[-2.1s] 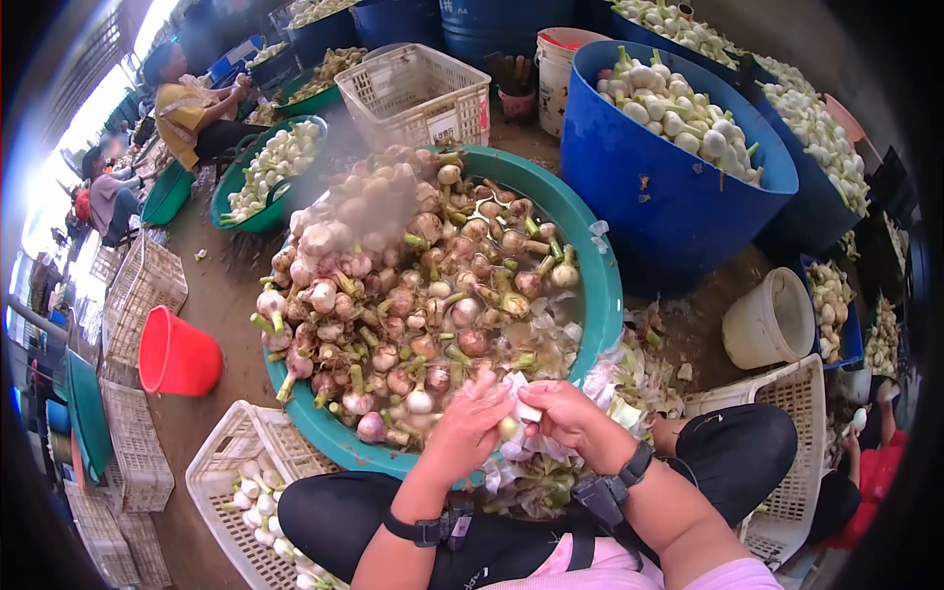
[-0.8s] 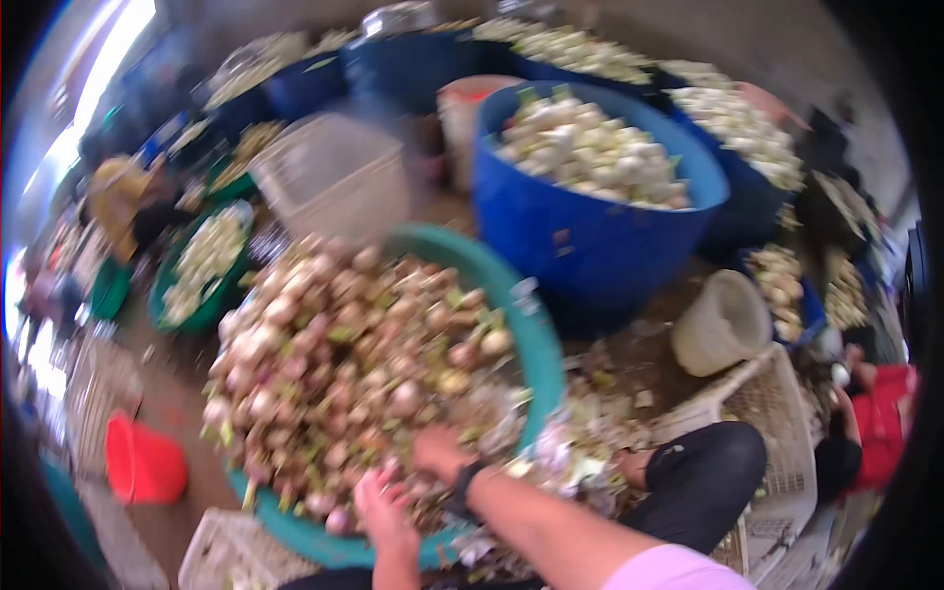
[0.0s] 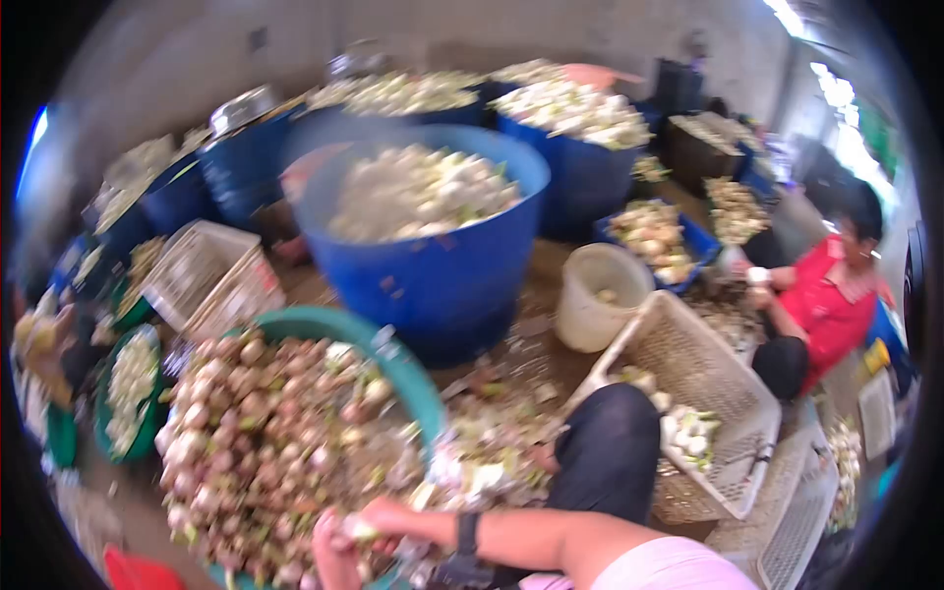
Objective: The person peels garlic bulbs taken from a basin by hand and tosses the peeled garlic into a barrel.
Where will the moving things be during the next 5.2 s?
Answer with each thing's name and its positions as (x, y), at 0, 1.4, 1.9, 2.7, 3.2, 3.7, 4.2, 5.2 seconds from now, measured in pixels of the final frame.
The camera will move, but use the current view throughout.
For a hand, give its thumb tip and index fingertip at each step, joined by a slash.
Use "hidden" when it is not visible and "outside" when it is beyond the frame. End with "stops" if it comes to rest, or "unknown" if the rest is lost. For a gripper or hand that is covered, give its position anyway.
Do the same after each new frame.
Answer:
garlic bulb: (358, 527) (328, 526) (334, 532) (321, 295) hidden hidden hidden hidden
garlic bulb: hidden hidden hidden hidden (315, 513) (343, 529) (360, 527) (325, 534)
left hand: (329, 520)/(333, 503) (304, 525)/(306, 524) (339, 527)/(332, 527) (370, 532)/(363, 517) (297, 524)/(313, 518) (331, 517)/(340, 518) (361, 530)/(339, 509) (298, 533)/(311, 524)
right hand: (354, 518)/(360, 528) (349, 514)/(348, 499) (345, 525)/(349, 521) (328, 356)/(304, 364) (302, 500)/(300, 489) (360, 530)/(367, 527) (358, 509)/(363, 514) (338, 530)/(329, 500)

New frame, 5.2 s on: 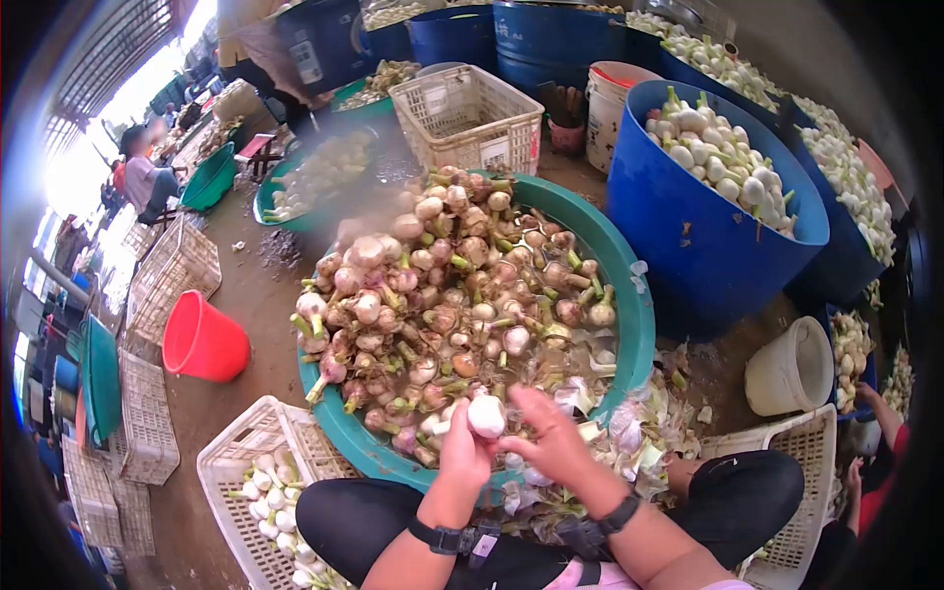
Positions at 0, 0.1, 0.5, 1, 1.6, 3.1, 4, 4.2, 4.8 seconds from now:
garlic bulb: (485, 416) (491, 417) (597, 303) hidden hidden hidden hidden hidden hidden
garlic bulb: hidden hidden hidden (552, 327) (513, 428) (563, 400) (510, 417) (509, 422) (559, 429)
left hand: (457, 398)/(479, 398) (464, 401)/(485, 400) (503, 399)/(496, 386) (504, 394)/(493, 389) (506, 406)/(510, 402) (510, 401)/(511, 390) (490, 387)/(511, 395) (497, 402)/(509, 402) (536, 440)/(550, 417)
right hand: (516, 424)/(530, 390) (510, 413)/(518, 388) (641, 302)/(597, 299) (537, 314)/(547, 305) (525, 441)/(534, 439) (587, 370)/(555, 377) (533, 412)/(536, 415) (519, 437)/(527, 439) (562, 407)/(554, 417)

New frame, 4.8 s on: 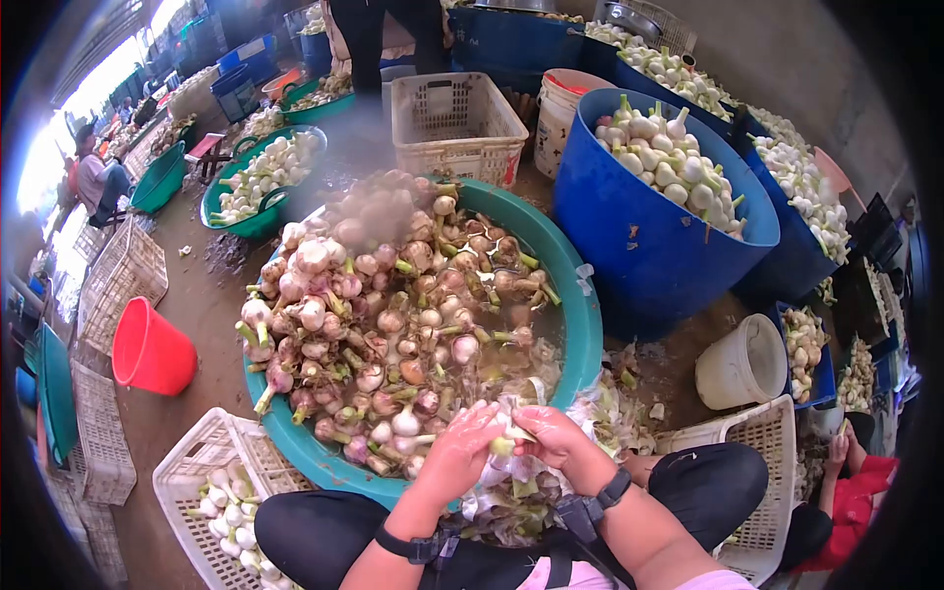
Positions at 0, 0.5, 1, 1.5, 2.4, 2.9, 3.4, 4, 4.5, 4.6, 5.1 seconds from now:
garlic bulb: (510, 432) (504, 430) (449, 395) (483, 428) (447, 417) (442, 416) (686, 163) hidden hidden hidden hidden
garlic bulb: hidden hidden hidden hidden hidden hidden hidden (455, 426) (480, 434) (494, 432) (472, 406)
left hand: (490, 444)/(501, 421) (476, 429)/(474, 410) (422, 402)/(426, 405) (469, 414)/(454, 418) (422, 403)/(432, 409) (417, 402)/(430, 412) (475, 436)/(468, 424) (456, 402)/(455, 399) (490, 442)/(490, 411) (491, 442)/(498, 415) (457, 407)/(453, 388)
right hand: (513, 410)/(505, 420) (503, 412)/(495, 408) (531, 440)/(528, 432) (493, 418)/(493, 410) (500, 418)/(499, 400) (498, 415)/(511, 375) (524, 332)/(519, 327) (471, 440)/(479, 441) (503, 418)/(495, 423) (511, 410)/(502, 414) (513, 426)/(514, 402)

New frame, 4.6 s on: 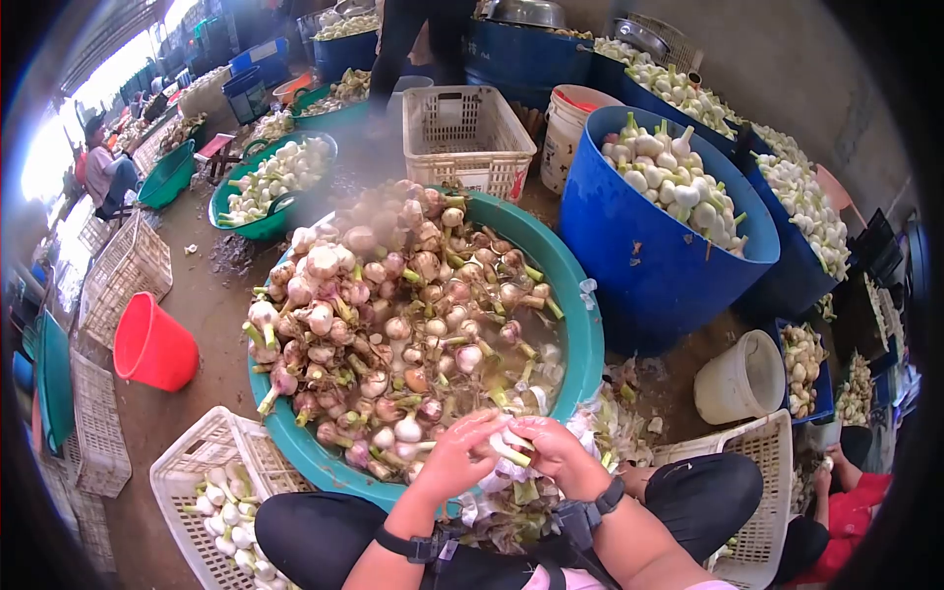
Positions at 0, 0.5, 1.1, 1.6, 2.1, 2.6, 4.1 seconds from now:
garlic bulb: (497, 440) (477, 412) (445, 421) (672, 204) hidden hidden hidden
garlic bulb: hidden hidden hidden hidden (460, 399) (456, 422) (480, 433)
left hand: (494, 449)/(502, 422) (462, 413)/(459, 395) (417, 399)/(435, 413) (493, 449)/(483, 430) (433, 392)/(447, 392) (446, 413)/(460, 392) (478, 429)/(472, 420)
right hand: (514, 418)/(505, 422) (516, 433)/(518, 410) (558, 429)/(560, 413) (626, 256)/(589, 247) (478, 402)/(481, 411) (481, 423)/(473, 436) (489, 432)/(488, 424)

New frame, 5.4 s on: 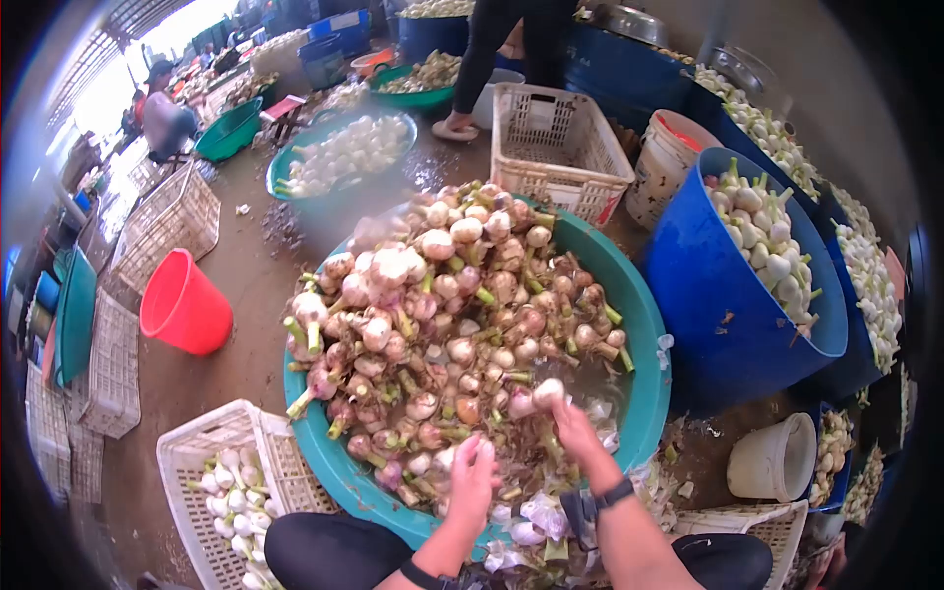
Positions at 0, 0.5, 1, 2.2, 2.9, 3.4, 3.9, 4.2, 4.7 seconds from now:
garlic bulb: (549, 394) (514, 495) (550, 503) (812, 252) hidden hidden hidden hidden hidden
garlic bulb: hidden hidden hidden hidden (505, 491) (502, 482) (499, 471) (538, 518) (497, 474)
left hand: (484, 443)/(486, 438) (509, 468)/(515, 465) (538, 509)/(545, 481) (493, 450)/(500, 453) (506, 456)/(503, 458) (521, 478)/(522, 472) (483, 462)/(493, 452) (491, 473)/(524, 459) (513, 488)/(493, 465)
right hand: (548, 405)/(545, 414) (519, 491)/(522, 499) (557, 475)/(549, 478) (566, 355)/(572, 357) (494, 506)/(503, 495) (534, 481)/(524, 486) (572, 492)/(555, 491) (600, 462)/(580, 466) (625, 453)/(620, 449)

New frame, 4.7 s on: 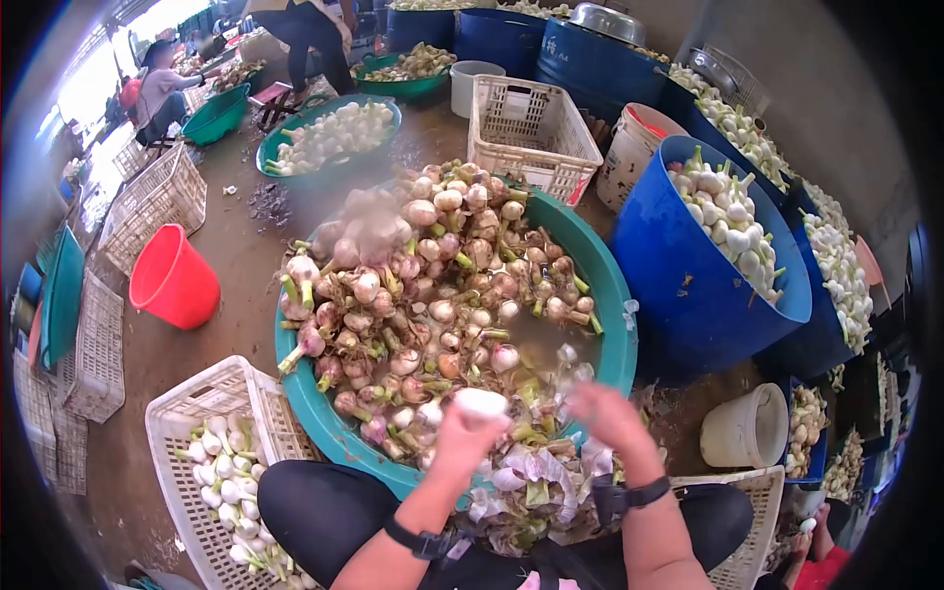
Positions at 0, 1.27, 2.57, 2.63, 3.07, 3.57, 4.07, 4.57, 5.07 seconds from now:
pinkish garlic bulb: (503, 358) (500, 414) (723, 256) (765, 214) hidden hidden hidden hidden hidden
garlic bulb: hidden hidden hidden hidden (484, 377) (502, 421) (508, 426) (201, 409) hidden
left hand: (494, 417)/(475, 400) (495, 405)/(502, 405) (439, 379)/(455, 382) (449, 376)/(464, 382) (449, 380)/(459, 391) (490, 404)/(493, 403) (493, 424)/(501, 404) (218, 437)/(248, 406) (424, 380)/(436, 389)
right hand: (595, 386)/(591, 384) (511, 430)/(504, 433) (622, 291)/(581, 287) (594, 278)/(564, 284) (497, 376)/(497, 383) (502, 420)/(492, 430) (520, 406)/(511, 409) (527, 389)/(537, 382) (465, 381)/(476, 391)

